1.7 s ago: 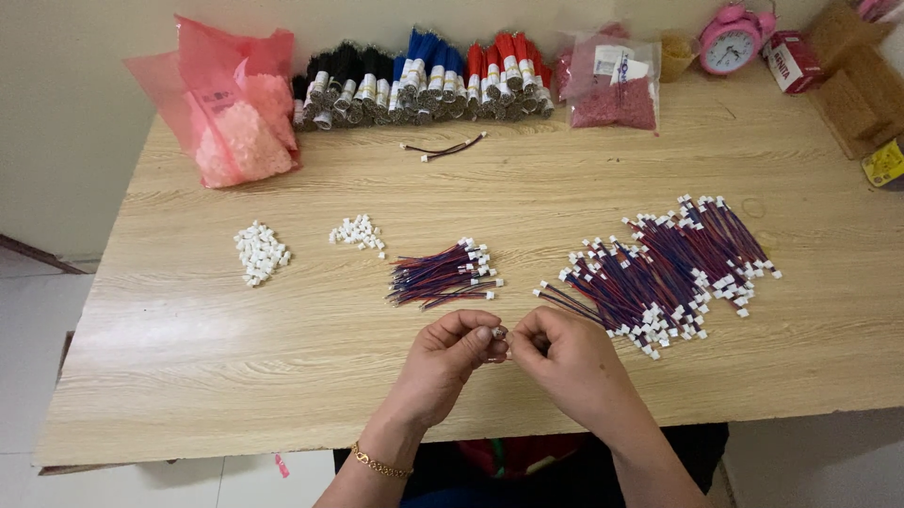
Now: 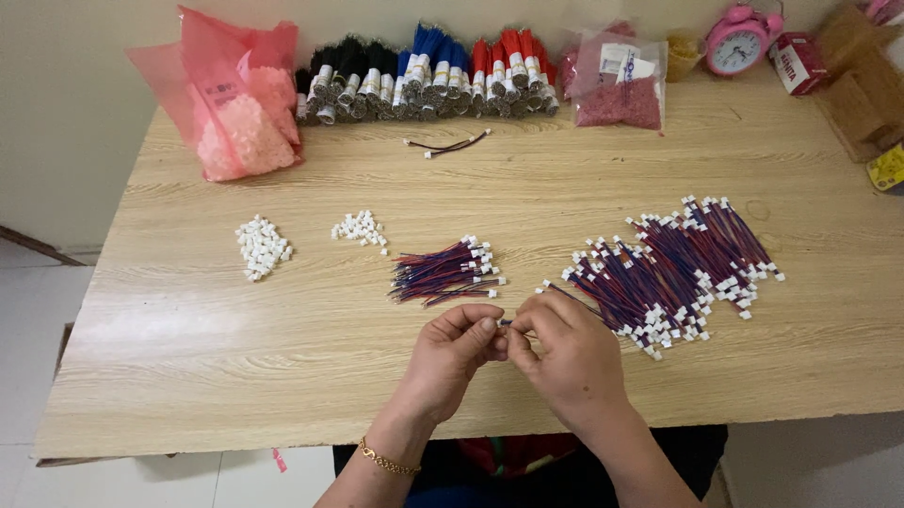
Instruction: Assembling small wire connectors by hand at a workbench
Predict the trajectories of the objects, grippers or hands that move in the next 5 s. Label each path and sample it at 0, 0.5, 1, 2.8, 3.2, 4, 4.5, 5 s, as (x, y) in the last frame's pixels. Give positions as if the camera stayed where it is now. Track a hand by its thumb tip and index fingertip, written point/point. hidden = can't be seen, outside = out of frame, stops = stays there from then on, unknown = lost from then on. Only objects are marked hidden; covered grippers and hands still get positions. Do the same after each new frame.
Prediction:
red, blue and black wire harness: (514, 325) (548, 306) hidden (574, 309) stops
small white connector housing: (499, 323) (530, 296) hidden (543, 285) stops
red, blue and black wire harness: (470, 284) (470, 284) (471, 286) (516, 328) (540, 340) (515, 343) (514, 334) (511, 331)
left hand: (492, 325)/(497, 315) (460, 304)/(458, 291) (461, 304)/(459, 299) (528, 330)/(529, 333) (526, 346)/(527, 351) (509, 344)/(511, 354) (501, 333)/(503, 337) (500, 333)/(500, 337)
right hand: (516, 328)/(520, 331) (542, 309)/(546, 306) (502, 295)/(503, 283) (584, 372)/(605, 315) (559, 331)/(558, 333) (522, 344)/(524, 350) (527, 338)/(529, 352) (524, 336)/(522, 344)

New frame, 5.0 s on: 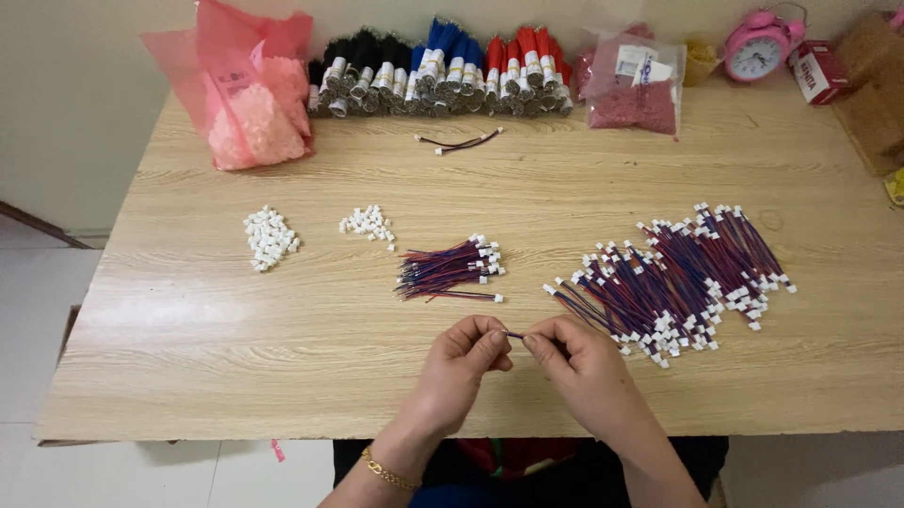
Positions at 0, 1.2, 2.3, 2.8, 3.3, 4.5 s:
red, blue and black wire harness: (516, 334) (512, 328) (526, 354) (525, 356) (520, 354) (524, 343)
small white connector housing: (391, 247) hidden (509, 344) (508, 346) (512, 351) (510, 341)
left hand: (503, 335)/(503, 339) (398, 243)/(390, 251) (499, 342)/(507, 334) (499, 346)/(508, 338) (505, 347)/(516, 344) (503, 341)/(511, 332)
right hand: (528, 339)/(526, 348) (510, 327)/(511, 337) (531, 359)/(532, 370) (528, 359)/(530, 368) (525, 357)/(525, 368) (524, 350)/(531, 353)

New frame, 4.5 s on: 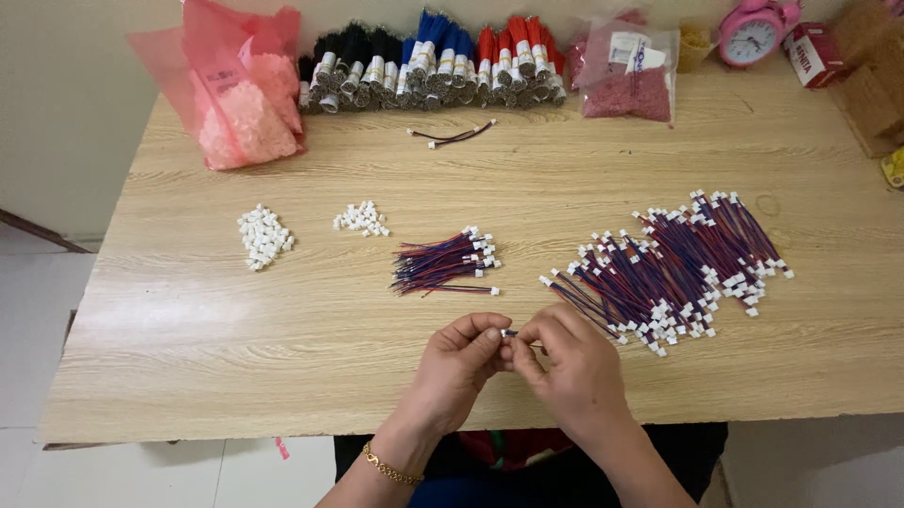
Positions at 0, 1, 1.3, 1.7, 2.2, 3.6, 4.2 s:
red, blue and black wire harness: (518, 334) (586, 324) stops
small white connector housing: (504, 333) hidden hidden hidden hidden (541, 295) (541, 295)
red, blue and black wire harness: (459, 288) (472, 293) (488, 308) (510, 318) (513, 327) (497, 329) (507, 327)
left hand: (499, 333)/(506, 325) (463, 300)/(460, 297) (487, 315)/(483, 309) (501, 324)/(508, 322) (508, 324)/(508, 338) (492, 300)/(484, 272) (496, 302)/(490, 280)
right hand: (519, 342)/(525, 345) (498, 305)/(493, 291) (514, 309)/(506, 299) (528, 319)/(522, 308) (529, 323)/(520, 317) (498, 319)/(501, 301) (507, 327)/(510, 338)

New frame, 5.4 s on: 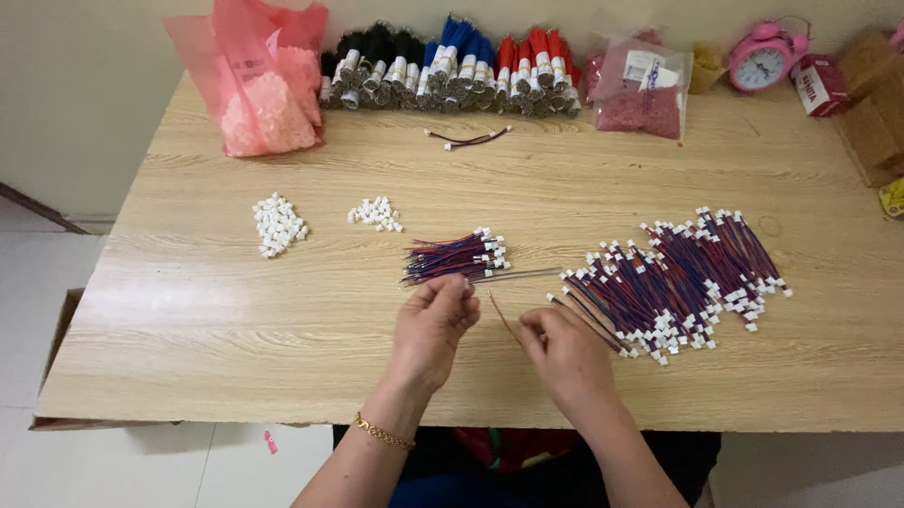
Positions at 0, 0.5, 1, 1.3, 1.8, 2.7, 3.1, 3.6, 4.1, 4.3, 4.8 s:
red, blue and black wire harness: (513, 277) (501, 278) (543, 304) (544, 305) (546, 303) (532, 313) (539, 307) (516, 318) (518, 339) (517, 342) (550, 321)
single red wire: (507, 325) (497, 308) (509, 323) (516, 323) (519, 320) (519, 325) (516, 326) (520, 335) (507, 346) (502, 350) hidden
left hand: (462, 283)/(461, 285) (444, 291)/(449, 284) (485, 307)/(489, 301) (490, 311)/(496, 305) (494, 312)/(499, 305) (493, 316)/(499, 309) (500, 317)/(502, 310) (494, 301)/(503, 294) (517, 312)/(523, 320) (517, 309)/(522, 317) (522, 327)/(523, 340)
right hand: (520, 331)/(523, 321) (504, 312)/(510, 315) (515, 331)/(512, 326) (525, 327)/(522, 329) (525, 322)/(529, 325) (527, 317)/(528, 326) (520, 323)/(521, 327) (534, 323)/(540, 291) (517, 330)/(513, 349) (536, 328)/(528, 330) (583, 305)/(573, 304)

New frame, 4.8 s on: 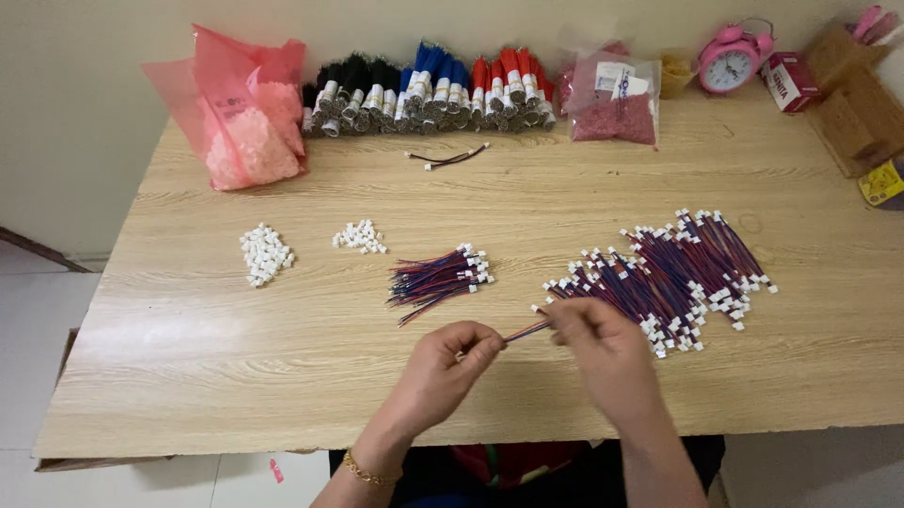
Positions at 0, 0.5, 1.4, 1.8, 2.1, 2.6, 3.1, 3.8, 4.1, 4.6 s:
red, blue and black wire harness: (524, 333) (520, 335) (501, 334) (498, 337) (501, 327) (482, 315) (504, 330) (516, 344) stops
small white connector housing: hidden hidden hidden hidden hidden hidden (450, 301) (496, 334) (497, 340) (496, 344)
left hand: (497, 340)/(499, 353) (486, 341)/(483, 356) (484, 333)/(483, 341) (483, 335)/(482, 337) (431, 293)/(431, 276) (378, 245)/(373, 250) (455, 307)/(448, 291) (497, 344)/(494, 329) (497, 349)/(496, 338) (497, 351)/(498, 342)
right hand: (555, 315)/(546, 314) (549, 323)/(552, 303) (507, 338)/(509, 351) (507, 341)/(502, 336) (501, 325)/(499, 334) (481, 316)/(481, 327) (503, 327)/(503, 338) (518, 345)/(522, 362) (515, 347)/(515, 361) (516, 352)/(518, 367)

